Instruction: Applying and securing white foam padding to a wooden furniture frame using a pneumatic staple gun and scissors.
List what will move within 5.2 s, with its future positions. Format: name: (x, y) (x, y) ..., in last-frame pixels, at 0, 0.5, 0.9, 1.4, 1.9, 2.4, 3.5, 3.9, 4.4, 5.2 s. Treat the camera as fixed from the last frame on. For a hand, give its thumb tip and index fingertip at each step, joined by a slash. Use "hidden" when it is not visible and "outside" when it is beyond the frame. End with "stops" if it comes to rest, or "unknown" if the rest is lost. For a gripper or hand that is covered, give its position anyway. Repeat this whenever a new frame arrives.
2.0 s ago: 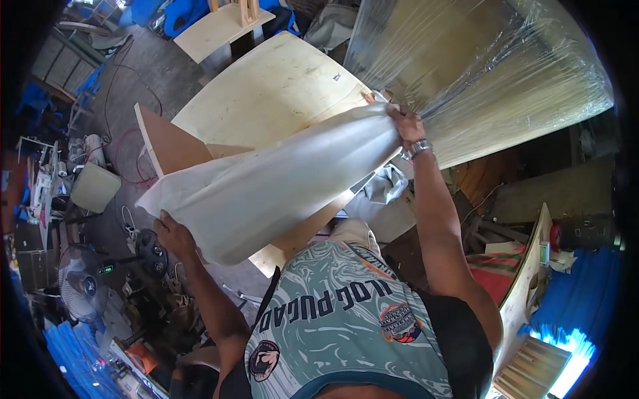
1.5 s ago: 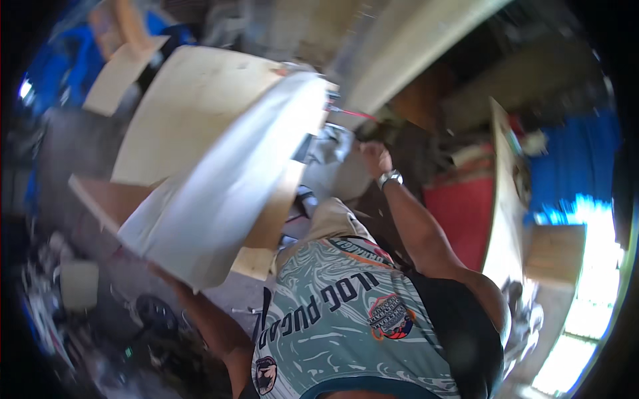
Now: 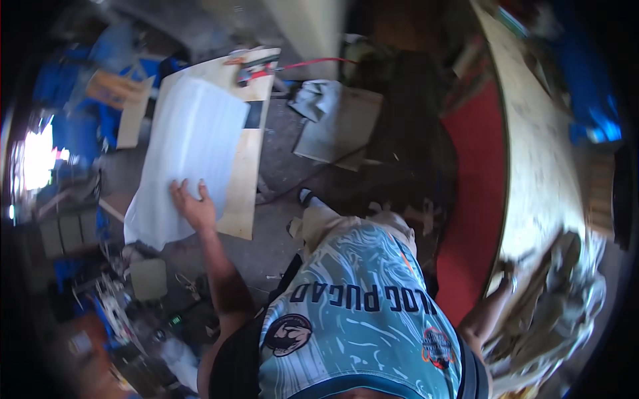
white foam sheet: (190, 160) (185, 180) (176, 181) (186, 162) (186, 166) (162, 141) (171, 156) (178, 158) (183, 153) (167, 182)
black scissors: (496, 215) (452, 154) (393, 96) (259, 53) (262, 56) (230, 48) (169, 74) (164, 82) (159, 87) (138, 154)
left hand: (200, 183)/(185, 181) (200, 193)/(171, 186) (155, 182)/(144, 175) (175, 97)/(186, 109) (186, 91)/(205, 118) (158, 89)/(166, 93) (155, 85)/(159, 88) (152, 87)/(156, 89) (148, 86)/(152, 91) (135, 83)/(127, 82)
right hand: (511, 252)/(512, 258) (520, 194)/(516, 192) (385, 124)/(389, 125) (283, 65)/(292, 64) (286, 53)/(284, 52) (253, 30)/(253, 28) (197, 46)/(202, 38) (193, 51)/(199, 49) (190, 60)/(195, 48) (162, 126)/(167, 127)

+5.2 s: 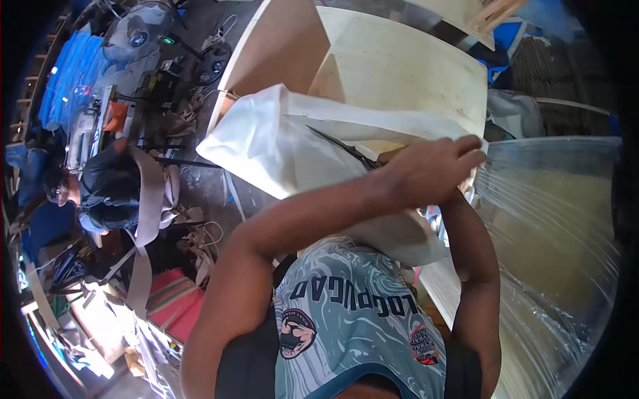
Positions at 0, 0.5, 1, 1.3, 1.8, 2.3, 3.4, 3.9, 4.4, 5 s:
white foam sheet: (315, 160) (303, 165) (322, 173) (322, 175) (320, 170) (333, 185) (287, 148) (316, 163) (313, 161) (283, 136)
black scissors: (351, 151) (360, 157) (372, 159) (372, 159) (377, 165) (374, 165) (380, 166) (378, 163) (374, 158) (372, 157)
left hand: (455, 182)/(465, 165) (209, 99)/(204, 88) (321, 56)/(307, 67) (336, 102)/(310, 118) (296, 105)/(285, 90) (261, 207)/(251, 190) (246, 44)/(246, 38) (359, 101)/(330, 124) (353, 101)/(340, 113) (240, 81)/(245, 74)
right hand: (385, 173)/(386, 162) (381, 189)/(399, 185) (393, 194)/(407, 191) (396, 196)/(409, 191) (394, 200)/(407, 196) (390, 202)/(406, 196) (401, 201)/(401, 192) (400, 204)/(404, 190) (393, 195)/(403, 179) (392, 191)/(402, 180)

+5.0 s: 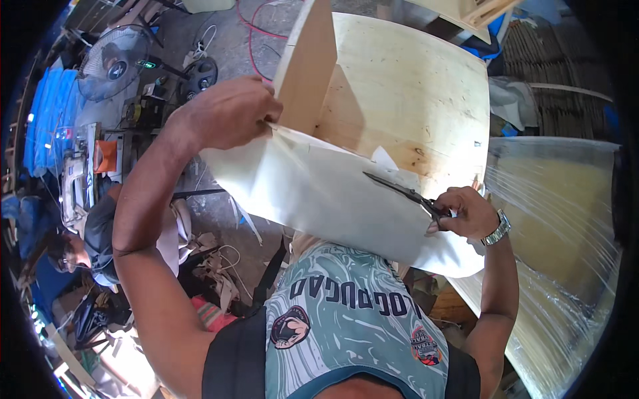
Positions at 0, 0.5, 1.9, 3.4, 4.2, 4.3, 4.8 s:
white foam sheet: (334, 198) (325, 183) (332, 176) (327, 181) (334, 182) (334, 183) (357, 219)
black scissors: (411, 195) (414, 182) (398, 160) (330, 136) (298, 128) (296, 127) (272, 114)
small white foam scrap: hidden hidden hidden hidden (260, 93) (259, 94) (266, 78)
left hand: (266, 131)/(271, 121) (260, 113)/(259, 103) (277, 81)/(273, 84) (280, 82)/(276, 80) (279, 72)/(277, 72) (280, 73)/(278, 73) (267, 53)/(270, 55)
right hand: (435, 228)/(440, 214) (435, 217)/(437, 209) (417, 203)/(431, 184) (352, 178)/(379, 160) (322, 167)/(349, 141) (320, 166)/(347, 140) (309, 136)/(320, 125)

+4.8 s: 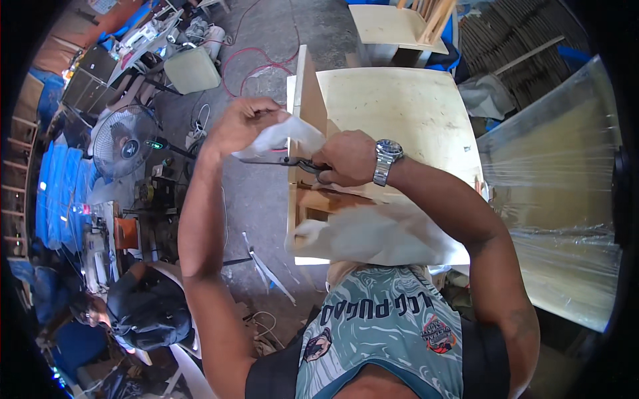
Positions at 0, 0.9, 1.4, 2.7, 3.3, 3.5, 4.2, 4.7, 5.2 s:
white foam sheet: (374, 234) (374, 234) (374, 234) (354, 207) (350, 214) (347, 215) (354, 217) (349, 218) (342, 227)
black scissors: (295, 163) (449, 199) (437, 202) hidden hidden (431, 186) stops
left hand: (278, 116)/(281, 118) (290, 326)/(287, 325) (337, 253)/(315, 200) (273, 163)/(273, 165) (261, 158)/(261, 160) (258, 157)/(259, 161) (278, 142)/(269, 146) (270, 134)/(265, 139) (264, 136)/(262, 142)
right hand: (325, 176)/(331, 166) (448, 208)/(456, 211) (433, 211)/(437, 212) (389, 177)/(391, 154) (309, 183)/(308, 164) (306, 178)/(312, 170) (303, 174)/(310, 170) (302, 170)/(313, 164) (297, 173)/(302, 166)

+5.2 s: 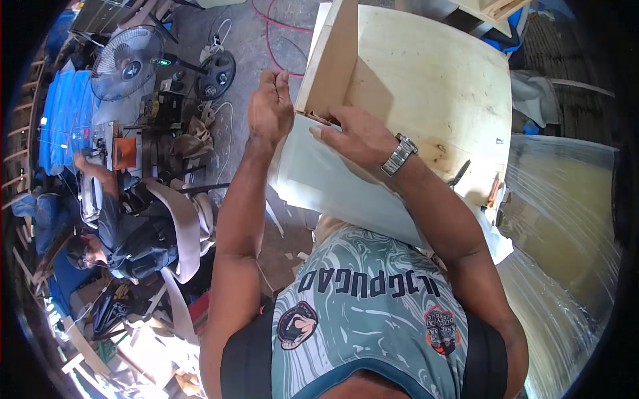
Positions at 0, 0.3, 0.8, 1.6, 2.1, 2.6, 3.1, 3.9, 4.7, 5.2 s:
white foam sheet: (354, 192) (354, 197) (377, 195) (358, 207) (345, 179) (335, 173) (335, 176) (328, 178) (314, 174) (339, 181)
red and grey pneumatic staple gun: hidden hidden hidden (454, 216) (498, 287) (346, 133) (331, 113) (310, 150) (312, 238) (301, 243)
left hand: (284, 73)/(281, 78) (276, 85)/(277, 84) (288, 92)/(299, 88) (239, 75)/(248, 74) (272, 68)/(279, 77) (277, 64)/(286, 71) (279, 64)/(288, 70) (277, 63)/(286, 68) (217, 145)/(246, 146) (245, 175)/(244, 169)
right hand: (316, 130)/(325, 119) (312, 130)/(320, 123) (480, 154)/(477, 148) (445, 222)/(453, 224) (492, 295)/(491, 288) (281, 179)/(301, 159) (277, 143)/(298, 147) (256, 189)/(275, 181) (272, 265)/(280, 247) (265, 272)/(274, 253)

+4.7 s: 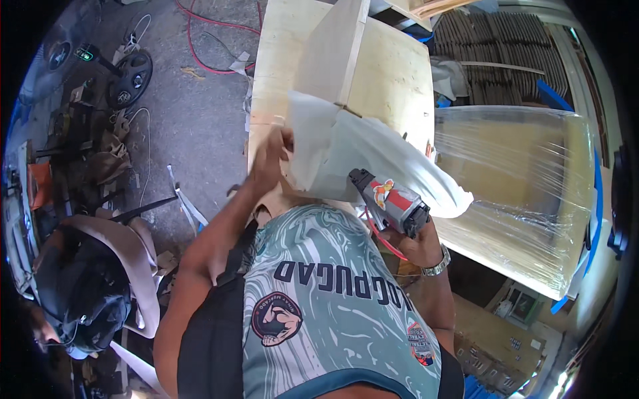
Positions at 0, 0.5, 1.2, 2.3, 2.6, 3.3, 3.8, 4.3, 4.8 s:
white foam sheet: (359, 155) (380, 158) (382, 145) (363, 149) (365, 173) (390, 192) (414, 181) (420, 169) (393, 155)
red and grey pneumatic staple gun: (391, 202) (386, 209) (376, 192) (389, 238) (456, 243) (382, 168) (418, 151) stops
left hand: (279, 128)/(298, 132) (319, 160)/(311, 154) (333, 120)/(337, 115) (281, 131)/(287, 124) (252, 137)/(237, 104) (376, 182)/(377, 159) (410, 179)/(419, 157) (426, 172)/(439, 148) (417, 144)/(420, 121)
right hand: (381, 234)/(384, 215) (376, 243)/(379, 222) (379, 224)/(380, 185) (384, 255)/(395, 231) (446, 253)/(458, 241) (388, 180)/(396, 168) (431, 152)/(422, 149) (455, 181)/(456, 177) (456, 171)/(452, 170)

